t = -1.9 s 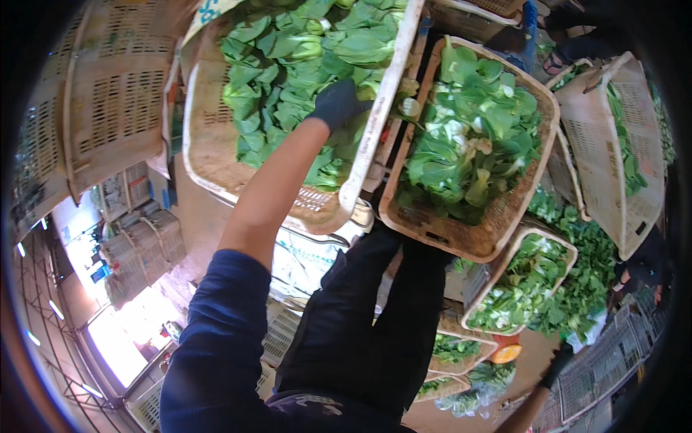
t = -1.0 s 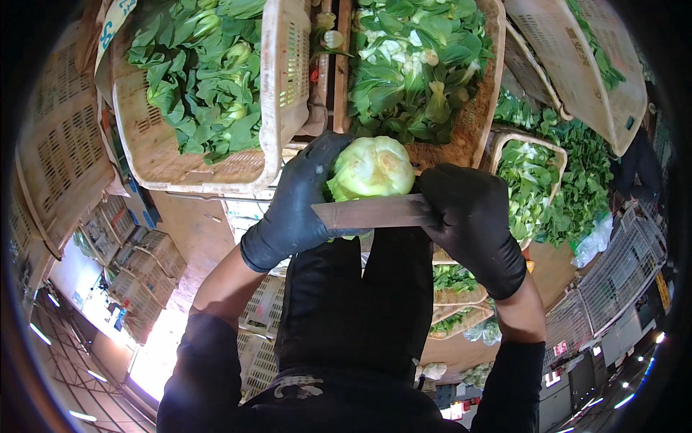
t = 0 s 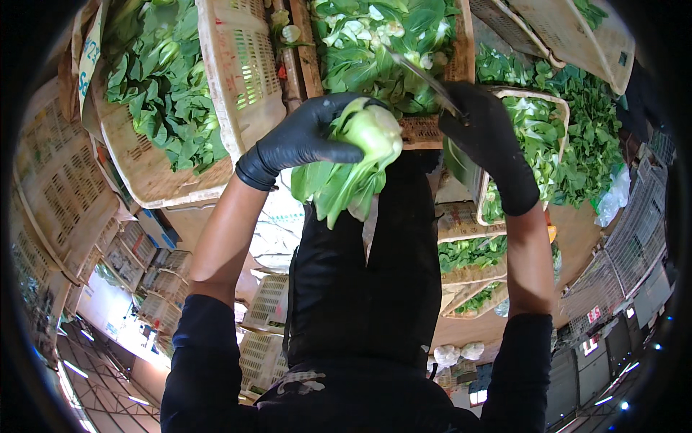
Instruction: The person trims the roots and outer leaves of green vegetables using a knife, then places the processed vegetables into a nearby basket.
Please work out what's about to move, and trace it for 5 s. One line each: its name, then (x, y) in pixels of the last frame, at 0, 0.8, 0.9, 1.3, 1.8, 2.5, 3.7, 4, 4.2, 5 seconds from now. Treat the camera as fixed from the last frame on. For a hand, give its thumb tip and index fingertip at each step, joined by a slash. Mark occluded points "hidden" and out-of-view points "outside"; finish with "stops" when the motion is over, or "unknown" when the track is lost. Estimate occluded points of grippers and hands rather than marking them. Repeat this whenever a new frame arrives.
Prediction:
knife: (424, 76) hidden hidden hidden hidden (347, 127) (337, 114) (422, 36) (386, 43) (373, 81)
bok choy head: (188, 20) (188, 20) (188, 20) (195, 23) (168, 48) (299, 160) (336, 140) (336, 144) (323, 154) (337, 154)
left hand: (363, 161)/(375, 103) (193, 117)/(177, 97) (173, 113)/(165, 96) outside (193, 51)/(175, 25) (328, 181)/(307, 125) (338, 171)/(332, 105) (312, 139)/(321, 92) (293, 108)/(318, 84) (360, 145)/(357, 104)
right hand: (435, 119)/(444, 87) (608, 214)/(612, 204) (595, 215)/(594, 216) (528, 211)/(530, 217) (505, 207)/(504, 208) (327, 181)/(340, 136) (368, 153)/(363, 107) (411, 79)/(423, 58) (377, 97)/(382, 83) (370, 133)/(370, 98)

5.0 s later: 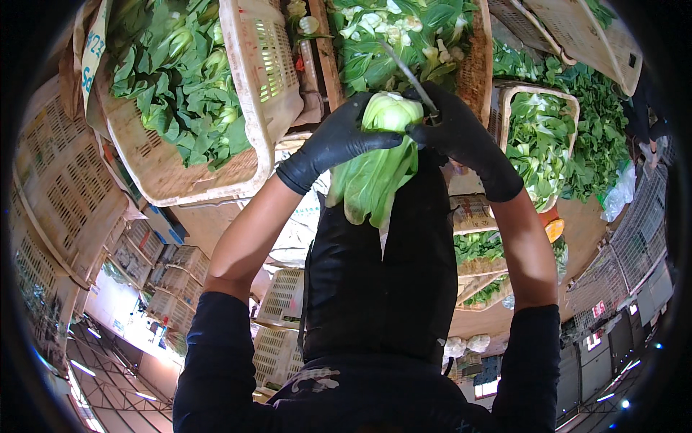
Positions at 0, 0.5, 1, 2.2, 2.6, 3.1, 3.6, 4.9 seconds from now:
knife: (411, 78) (417, 108) (419, 110) (401, 86) (461, 119) (513, 156) (480, 152) (418, 128)
bok choy head: (378, 152) (361, 144) (363, 153) (388, 164) (599, 178) hidden hidden hidden
bok choy head: hidden hidden hidden hidden hidden (167, 110) (151, 107) (372, 161)
left hand: (397, 142)/(391, 100) (375, 152)/(372, 98) (368, 178)/(363, 112) (340, 132)/(339, 108) (184, 145)/(186, 133) (154, 126)/(157, 127) (150, 111)/(150, 122) (377, 186)/(360, 119)
right hand: (410, 131)/(406, 95) (438, 123)/(456, 118) (436, 129)/(447, 127) (407, 128)/(398, 115) (586, 225)/(583, 215) (505, 172)/(498, 181) (470, 179)/(468, 183) (440, 140)/(454, 131)

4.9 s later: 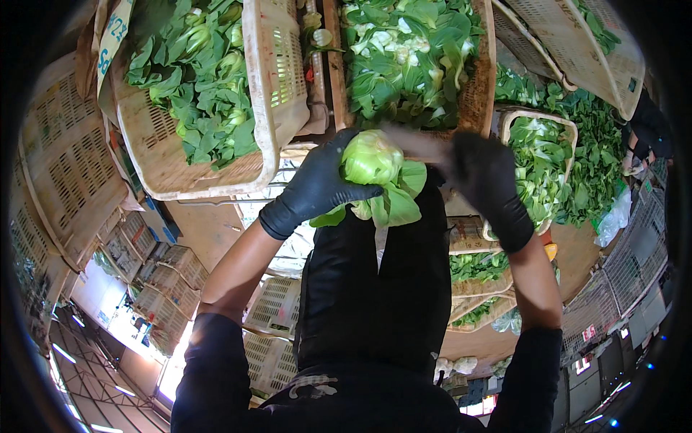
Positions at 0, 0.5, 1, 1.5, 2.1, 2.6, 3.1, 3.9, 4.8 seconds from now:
knife: (419, 143) (429, 123) (447, 117) (461, 124) (465, 91) (401, 123) (453, 135) (544, 213) (495, 222)
bok choy head: (374, 171) (391, 155) (405, 161) (424, 197) (394, 161) (385, 192) (420, 167) hidden hidden
bok choy head: hidden hidden hidden hidden hidden hidden hidden (239, 63) (203, 46)
left hand: (377, 195)/(366, 130) (399, 186)/(379, 125) (414, 175)/(403, 102) (407, 106)/(402, 58) (392, 150)/(404, 115) (379, 155)/(401, 147) (420, 181)/(419, 115) (237, 65)/(226, 57) (216, 81)/(214, 54)
right hand: (440, 155)/(453, 147) (441, 144)/(451, 144) (411, 166)/(434, 112) (438, 187)/(444, 129) (446, 147)/(442, 113) (425, 160)/(416, 137) (451, 177)/(453, 130) (535, 224)/(536, 221) (488, 236)/(490, 236)

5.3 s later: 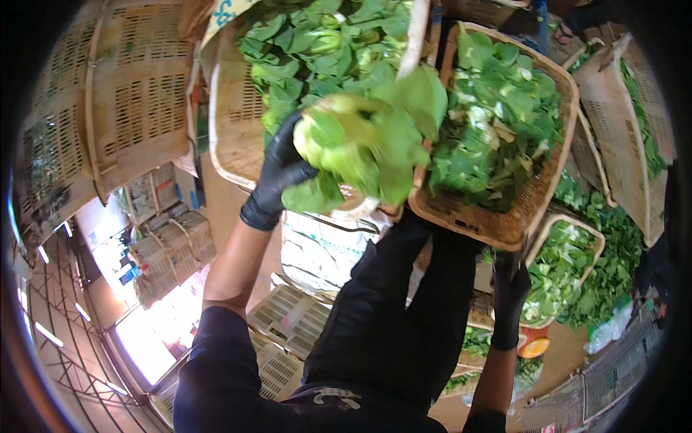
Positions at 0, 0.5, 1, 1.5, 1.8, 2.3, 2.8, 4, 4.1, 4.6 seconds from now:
knife: (518, 258) (491, 211) (466, 255) (561, 209) (517, 205) (517, 200) (526, 219) (501, 216) (510, 213) (503, 216)
bok choy head: (357, 139) (454, 246) (471, 241) (487, 219) (488, 213) (491, 237) (499, 242) (466, 246) (459, 252) (470, 262)
left hand: (316, 169)/(310, 109) (461, 272)/(459, 219) (469, 266)/(473, 217) (491, 248)/(490, 187) (497, 238)/(500, 183) (493, 210)/(495, 205) (495, 231)/(509, 211) (470, 256)/(477, 217) (467, 258)/(477, 223) (463, 278)/(485, 239)
right hand: (495, 268)/(503, 256) (472, 239)/(483, 223) (483, 262)/(495, 261) (538, 230)/(543, 219) (506, 235)/(515, 209) (494, 241)/(511, 208) (500, 255)/(525, 219) (498, 251)/(508, 223) (509, 244)/(517, 225) (508, 244)/(515, 245)

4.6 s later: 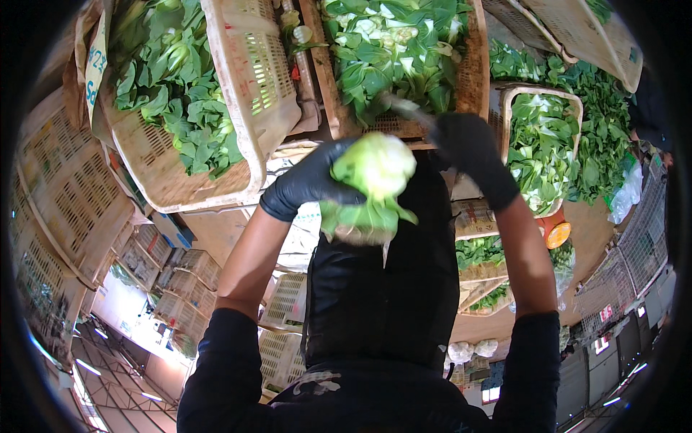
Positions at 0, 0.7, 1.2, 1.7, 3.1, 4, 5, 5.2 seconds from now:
knife: (411, 110) hidden hidden hidden hidden (464, 189) (565, 122) (597, 64)
cream plastic basket of bok choy: (189, 92) (189, 92) (189, 92) (191, 101) (189, 67) (265, 95) (360, 76) (387, 40)
bok choy head: (371, 182) (593, 167) hidden hidden hidden hidden hidden hidden
left hand: (366, 204)/(383, 146) (218, 135)/(216, 122) (257, 136)/(254, 119) (278, 119)/(260, 110) (230, 184)/(226, 180) (391, 224)/(380, 198) (331, 198)/(334, 188) (382, 214)/(376, 196)
right hand: (434, 139)/(445, 136) (595, 198)/(605, 190) (521, 215)/(520, 221) (494, 225)/(494, 231) (508, 256)/(509, 249) (447, 207)/(445, 186) (558, 145)/(551, 142) (591, 86)/(586, 71)

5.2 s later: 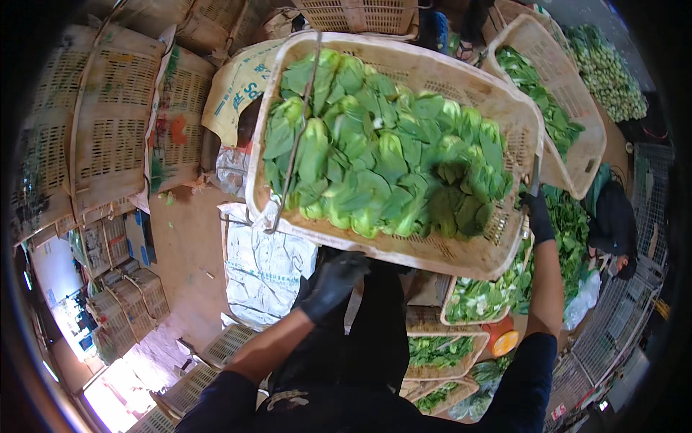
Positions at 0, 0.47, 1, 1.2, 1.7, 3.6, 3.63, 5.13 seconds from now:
knife: (535, 179) (530, 233) (478, 306) (485, 308) (509, 267) (392, 329) (392, 327) (428, 281)
cream plastic basket of bok choy: (391, 154) (388, 146) (383, 134) (381, 135) (387, 138) (407, 162) stops
bok choy head: hidden hidden hidden hidden hidden (378, 329) (378, 329) (407, 324)
left hand: (358, 263)/(357, 251) (283, 196)/(276, 186) (258, 212)/(254, 207) (254, 199)/(254, 203) (270, 169)/(260, 159) (381, 340)/(370, 310) (382, 340)/(370, 311) (384, 292)/(403, 278)
right hand: (526, 195)/(526, 185) (514, 254)/(527, 236) (492, 287)/(491, 289) (495, 289)/(496, 280) (503, 264)/(505, 257) (402, 337)/(414, 333) (402, 336)/(413, 331) (426, 320)/(429, 279)

